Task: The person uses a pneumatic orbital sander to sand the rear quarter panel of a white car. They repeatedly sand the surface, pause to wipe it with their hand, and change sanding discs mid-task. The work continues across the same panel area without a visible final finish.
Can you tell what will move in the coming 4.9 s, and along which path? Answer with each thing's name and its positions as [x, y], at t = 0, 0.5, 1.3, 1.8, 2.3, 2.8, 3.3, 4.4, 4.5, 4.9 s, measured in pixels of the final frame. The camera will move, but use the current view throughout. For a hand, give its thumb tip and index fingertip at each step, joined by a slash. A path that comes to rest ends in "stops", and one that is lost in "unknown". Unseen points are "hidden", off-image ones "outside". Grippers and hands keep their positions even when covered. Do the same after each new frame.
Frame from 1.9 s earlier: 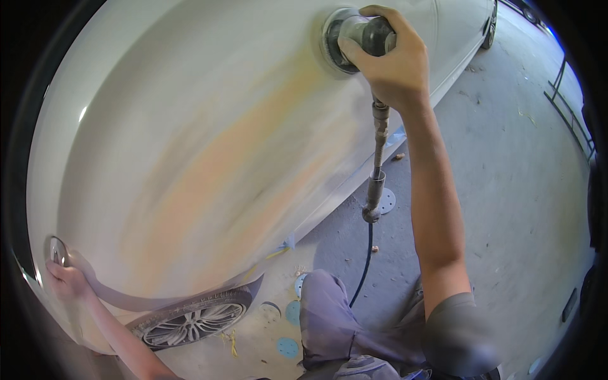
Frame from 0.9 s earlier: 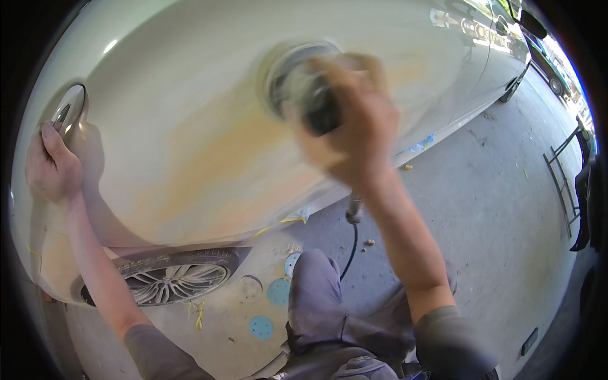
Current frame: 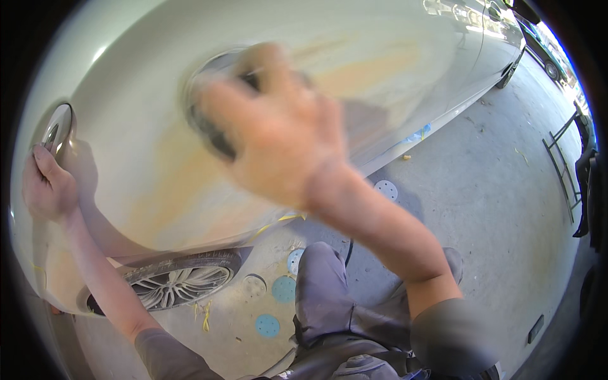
pneumatic orbital sander: [223, 97] [284, 68] [196, 130] [269, 105] [276, 109] [298, 80] [332, 57] [425, 48] [415, 49] [420, 46]
left hand: [39, 148]/[44, 143] [38, 151]/[43, 147] [41, 146]/[46, 140] [39, 144]/[45, 142] [38, 149]/[44, 144] [37, 149]/[43, 145] [33, 155]/[40, 150] [31, 167]/[34, 164] stops
right hand: [231, 130]/[220, 107] [279, 86]/[280, 50] [201, 166]/[178, 147] [285, 121]/[278, 82] [284, 129]/[276, 89] [296, 100]/[296, 60] [325, 68]/[339, 36] [413, 46]/[432, 31] [404, 47]/[424, 30] [414, 46]/[428, 32]

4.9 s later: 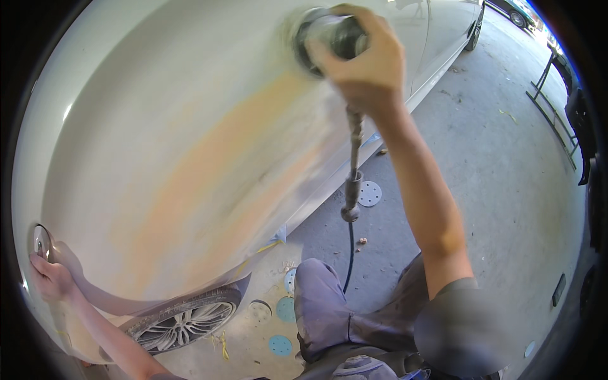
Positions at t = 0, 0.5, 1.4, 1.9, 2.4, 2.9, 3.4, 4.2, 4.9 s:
pneumatic orbital sander: [333, 40] [340, 37] [145, 195] [121, 248] [149, 267] [118, 228] [225, 79] [153, 178] [258, 89]
left hand: [33, 254]/[36, 250] [34, 246]/[37, 245] [34, 234]/[38, 228] [34, 235]/[38, 226] [35, 235]/[38, 227] [34, 235]/[37, 226] [35, 241]/[36, 233] [36, 245]/[39, 237] [33, 244]/[39, 243]
right hand: [323, 43]/[339, 18] [322, 36]/[340, 12] [158, 201]/[124, 187] [136, 257]/[118, 251] [161, 281]/[136, 281] [130, 231]/[107, 221] [228, 92]/[232, 44] [169, 209]/[141, 188] [250, 97]/[260, 61]

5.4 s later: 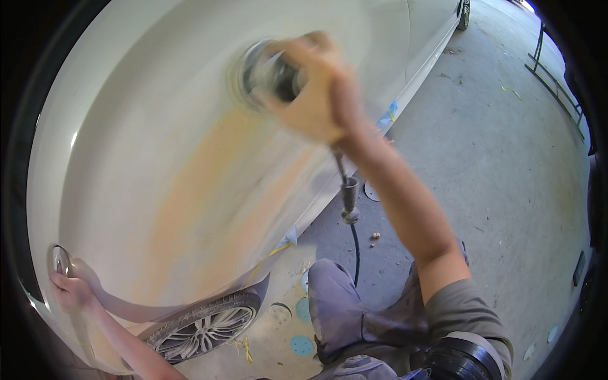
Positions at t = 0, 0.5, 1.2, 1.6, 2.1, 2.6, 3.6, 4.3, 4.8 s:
pneumatic orbital sander: [273, 76] [238, 87] [248, 169] [314, 133] [219, 243] [316, 131] [409, 104] [327, 193] [379, 214]
left hand: [52, 272]/[56, 268] [52, 274]/[56, 271] [45, 275]/[51, 274] [42, 276]/[48, 275] [42, 273]/[43, 275] [39, 284]/[42, 286] [317, 85]/[298, 35] [173, 306]/[144, 293] [268, 135]/[274, 76]
right hand: [266, 91]/[271, 55] [244, 105]/[231, 74] [245, 199]/[235, 179] [302, 140]/[318, 114] [227, 268]/[208, 262] [304, 142]/[318, 113] [416, 106]/[420, 88] [326, 218]/[346, 162] [366, 247]/[401, 190]

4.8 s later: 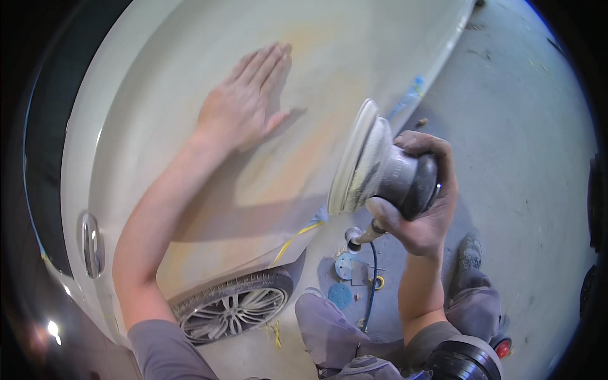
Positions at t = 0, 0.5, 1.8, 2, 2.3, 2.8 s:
pneumatic orbital sander: [385, 169] [409, 165] [227, 196] [188, 241] [208, 228] [206, 243]
left hand: [284, 109]/[281, 53] [269, 130]/[263, 75] [89, 251]/[72, 241] [87, 252]/[71, 243] stops
right hand: [371, 205]/[409, 143] [389, 189]/[435, 143] [229, 208]/[222, 191] [202, 259]/[182, 250] [214, 242]/[196, 230] [216, 256]/[197, 245]

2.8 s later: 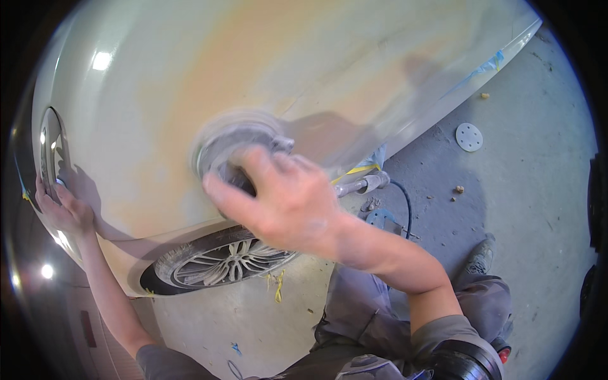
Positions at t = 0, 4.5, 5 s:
pneumatic orbital sander: [236, 160] [332, 146] [293, 148]
left hand: [54, 181]/[39, 173] [40, 189]/[39, 183] [45, 185]/[36, 178]
right hand: [247, 184]/[219, 161] [317, 164]/[332, 137] [284, 183]/[273, 165]

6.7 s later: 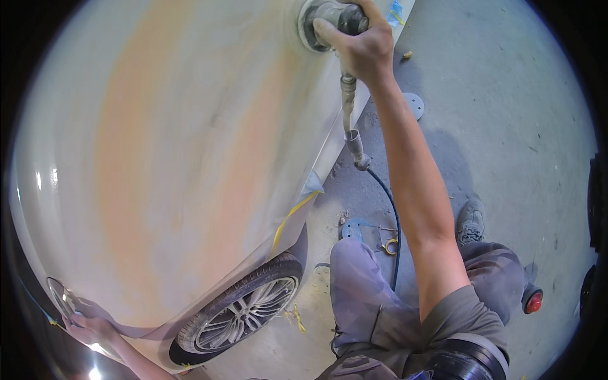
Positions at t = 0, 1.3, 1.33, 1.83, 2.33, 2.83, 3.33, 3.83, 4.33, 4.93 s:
pneumatic orbital sander: [332, 22] [192, 220] [195, 198] [182, 244] [181, 234] [225, 110] [198, 275] [313, 11] [358, 146] [346, 191]
left hand: [70, 313]/[62, 312] [69, 314]/[60, 310] [69, 313]/[60, 310] [68, 312]/[60, 309] [67, 313]/[61, 309] [67, 313]/[60, 310] [69, 310]/[62, 309] [74, 308]/[68, 308] [78, 298]/[64, 298] [158, 162]/[98, 135]
right hand: [311, 33]/[329, 8] [201, 250]/[181, 245] [207, 223]/[186, 211] [194, 266]/[173, 257] [200, 264]/[176, 256] [218, 144]/[203, 105] [210, 297]/[190, 293] [292, 22]/outside [387, 161]/[353, 89] [395, 189]/[332, 129]

